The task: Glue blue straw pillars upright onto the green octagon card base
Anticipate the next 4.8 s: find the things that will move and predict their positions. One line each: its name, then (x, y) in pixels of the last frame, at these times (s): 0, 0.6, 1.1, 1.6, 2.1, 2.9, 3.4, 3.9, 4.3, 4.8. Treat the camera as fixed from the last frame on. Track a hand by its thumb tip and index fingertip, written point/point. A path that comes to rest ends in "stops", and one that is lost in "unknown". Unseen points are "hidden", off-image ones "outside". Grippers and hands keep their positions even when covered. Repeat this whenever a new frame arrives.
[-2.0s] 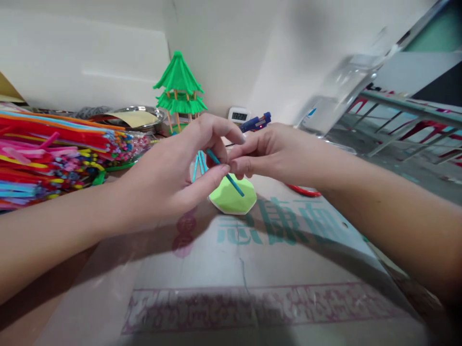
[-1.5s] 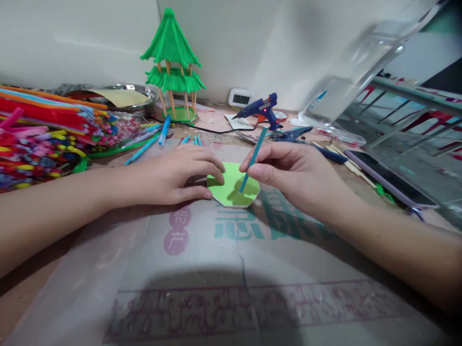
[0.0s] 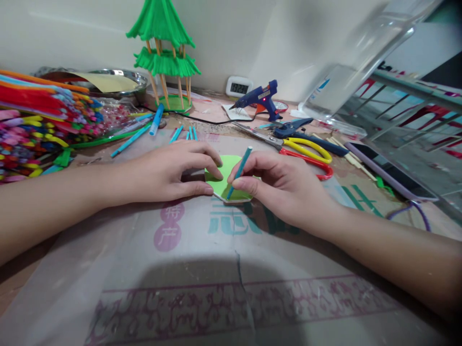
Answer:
left hand: (214, 188)/(216, 185) (214, 190)/(215, 185) (216, 192)/(219, 184) (215, 190)/(216, 182) (215, 190)/(216, 183) (215, 189)/(215, 184) (216, 193)/(217, 184) (217, 192)/(216, 184) (220, 196)/(223, 183) (227, 198)/(221, 184)
right hand: (225, 181)/(234, 188) (228, 182)/(232, 188) (237, 159)/(231, 155) (225, 167)/(236, 180) (230, 173)/(232, 167) (224, 181)/(237, 187) (224, 178)/(241, 183) (224, 182)/(237, 180) (232, 172)/(245, 179) (228, 165)/(246, 172)

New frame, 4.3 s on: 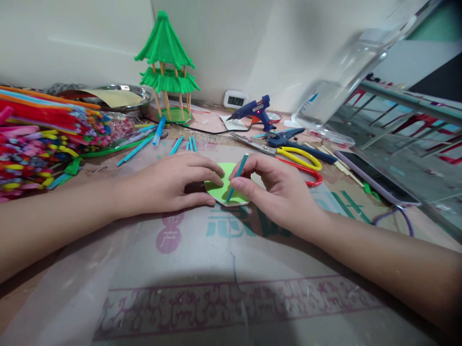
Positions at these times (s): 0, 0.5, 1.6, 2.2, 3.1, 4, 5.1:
blue straw: (238, 178) (236, 176) (235, 187) (235, 188) (236, 187) (236, 176) (238, 178)
right hand: (228, 180)/(239, 186) (224, 174)/(240, 179) (229, 187)/(240, 196) (227, 199)/(233, 179) (230, 209)/(234, 200) (229, 204)/(231, 200) (287, 124)/(284, 116)

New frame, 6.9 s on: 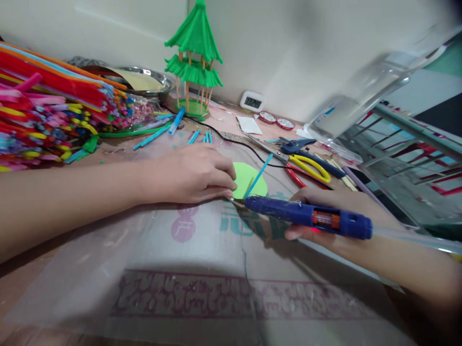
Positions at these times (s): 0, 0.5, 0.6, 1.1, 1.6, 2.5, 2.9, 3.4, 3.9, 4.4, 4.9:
blue hot glue gun: (307, 215) (296, 219) (295, 219) (295, 220) (302, 223) (321, 226) (326, 225) (349, 217) (320, 87) (273, 112) (276, 114)
left hand: (231, 195)/(232, 192) (228, 187)/(231, 190) stops
right hand: (279, 232)/(288, 218) (269, 234)/(284, 222) (268, 235)/(284, 222) (271, 229)/(288, 222) (280, 234)/(292, 222) (292, 237)/(310, 226) (297, 240)/(316, 229) (310, 238)/(328, 228) (303, 103)/(305, 105) (282, 124)/(288, 124) (264, 170)/(256, 170)

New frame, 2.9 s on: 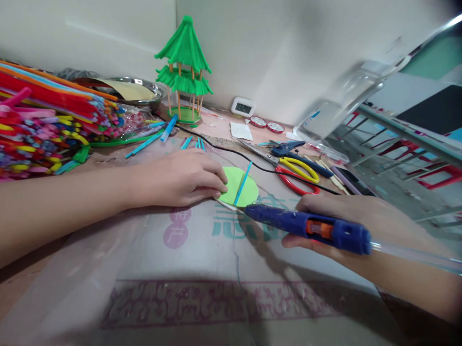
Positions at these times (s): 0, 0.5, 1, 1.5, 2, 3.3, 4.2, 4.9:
blue straw: (243, 183) (243, 183) (243, 183) (243, 183) (243, 183) (257, 172) (248, 192) (251, 189)
blue hot glue gun: (305, 225) (322, 217) (299, 96) (261, 118) stops
left hand: (220, 193)/(224, 194) (221, 193)/(225, 195) (219, 191)/(227, 193) (217, 193)/(226, 194) (217, 193)/(226, 193) (217, 194)/(224, 194) (220, 197)/(229, 204) (222, 195)/(225, 201)
right hand: (284, 240)/(304, 229) (297, 238)/(314, 227) (288, 109)/(290, 110) (271, 128)/(277, 128) (254, 174)/(247, 174) (263, 144)/(261, 159) (250, 183)/(247, 193) (256, 180)/(248, 191)

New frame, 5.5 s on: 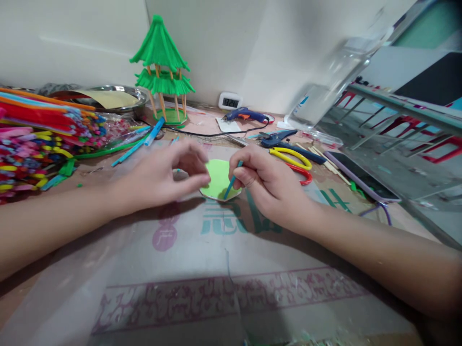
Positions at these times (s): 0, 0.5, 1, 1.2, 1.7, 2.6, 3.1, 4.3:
blue straw: (233, 180) (234, 179) (231, 179) (231, 180) (230, 183) (228, 188) stops
left hand: (209, 178)/(202, 170) (201, 148)/(193, 160) (210, 186)/(210, 189) (209, 187)/(210, 190) (209, 181)/(207, 186) (210, 187)/(215, 192) (215, 189)/(213, 196) (202, 165)/(194, 168)
right hand: (232, 169)/(232, 179) (232, 167)/(234, 178) (228, 180)/(231, 189) (228, 182)/(231, 190) (224, 186)/(226, 183) (234, 176)/(223, 171) stops

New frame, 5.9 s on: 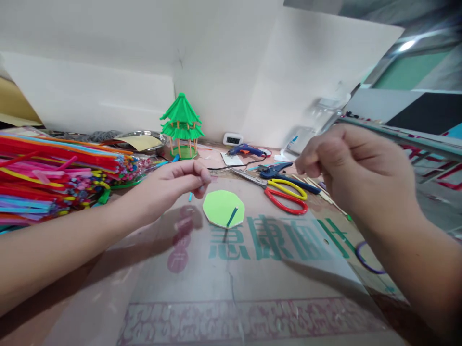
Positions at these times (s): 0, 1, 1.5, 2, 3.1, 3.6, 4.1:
left hand: (204, 181)/(203, 185) (221, 188)/(224, 176) (219, 210)/(224, 210) (219, 213)/(224, 212) (220, 214)/(223, 213) (218, 213)/(222, 212) (215, 204)/(223, 203)
right hand: (307, 149)/(303, 169) (282, 157)/(283, 187) (235, 220)/(233, 203) (228, 210)/(229, 219) (228, 213)/(226, 200) (249, 208)/(231, 192) (239, 202)/(227, 196)

